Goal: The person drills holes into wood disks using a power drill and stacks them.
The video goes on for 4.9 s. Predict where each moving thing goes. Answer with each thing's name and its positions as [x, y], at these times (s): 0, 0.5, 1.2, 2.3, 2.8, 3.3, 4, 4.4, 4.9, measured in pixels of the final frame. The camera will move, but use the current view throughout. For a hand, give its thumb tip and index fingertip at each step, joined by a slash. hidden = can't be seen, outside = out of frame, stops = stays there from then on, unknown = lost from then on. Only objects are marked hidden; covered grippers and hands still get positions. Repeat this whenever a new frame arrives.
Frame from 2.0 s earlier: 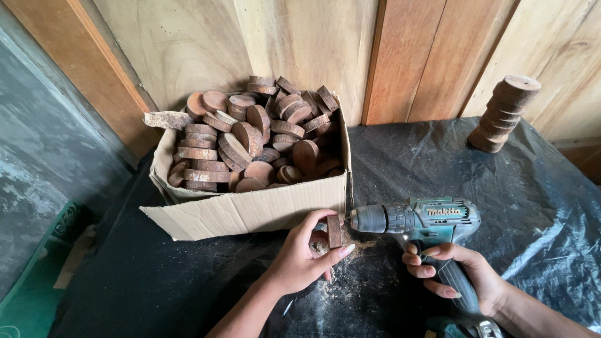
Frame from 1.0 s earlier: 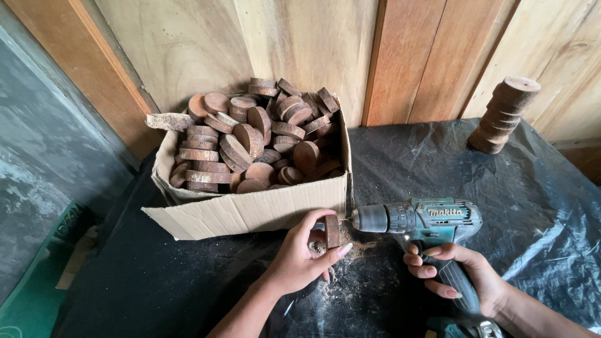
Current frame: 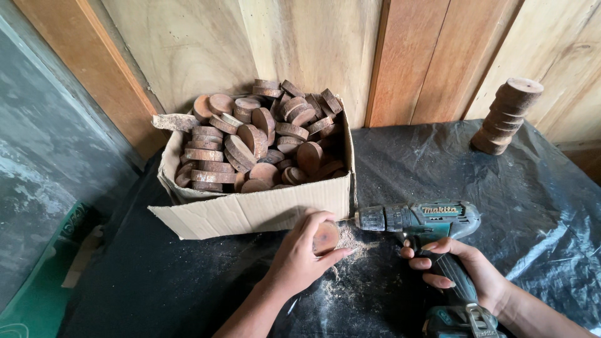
teal Makita cordless drill: [435, 238] [431, 237] [419, 242] [417, 232] [417, 232] [417, 232] [464, 233] [437, 234] [430, 244]
dark brown wood disk: [324, 238] [317, 234] [316, 234] [482, 198] [505, 167] [502, 158] [507, 166] stops
left hand: [350, 252]/[335, 220] [348, 250]/[325, 214] [327, 240]/[324, 213] [434, 217]/[421, 178] unknown
right hand: [429, 250]/[409, 253] [426, 248]/[403, 248] [410, 240]/[409, 260] [467, 219]/[484, 174] [489, 179]/[505, 161] [484, 172]/[510, 149] [455, 246]/[492, 271] [428, 248]/[473, 260] [436, 264]/[412, 250]

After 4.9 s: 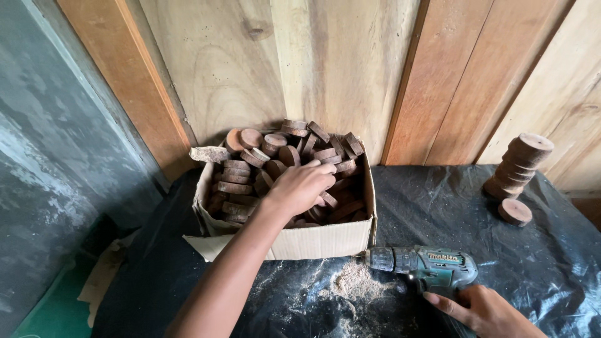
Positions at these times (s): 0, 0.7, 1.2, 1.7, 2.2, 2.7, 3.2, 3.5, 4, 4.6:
teal Makita cordless drill: [439, 284] [435, 287] [439, 295] [435, 292] [451, 297] [500, 296] [449, 281] [441, 286] stops
orange-faced wood disk: [326, 197] [359, 269] [351, 279] [344, 279] [343, 281] [351, 286] [343, 281] [344, 278] stops
left hand: [321, 205]/[319, 193] [362, 274]/[369, 246] [355, 290]/[349, 270] [345, 270]/[357, 265] [336, 267]/[354, 265] [351, 286]/[360, 266] [341, 273]/[361, 256] [351, 299]/[357, 264] [346, 300]/[352, 258] [345, 302]/[355, 260]
right hand: [445, 305]/[421, 290] [425, 301]/[431, 291] [437, 300]/[423, 297] [439, 281]/[424, 308] [449, 299]/[444, 306] [530, 302]/[474, 286] [451, 285]/[430, 293] [444, 287]/[418, 289] [443, 290]/[422, 302] [440, 295]/[418, 300]

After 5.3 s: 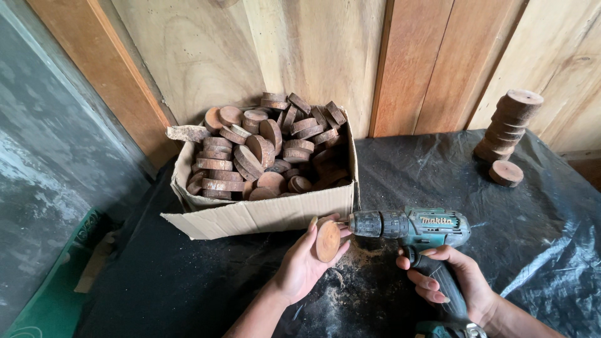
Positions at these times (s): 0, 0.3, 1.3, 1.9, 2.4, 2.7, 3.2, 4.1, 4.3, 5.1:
left hand: [314, 226]/[341, 220] [324, 231]/[340, 226] [317, 228]/[343, 227] [313, 223]/[339, 226] [317, 224]/[340, 232] [318, 223]/[337, 240] [315, 222]/[340, 232] [322, 229]/[340, 225] [317, 230]/[338, 224] [323, 230]/[338, 230]

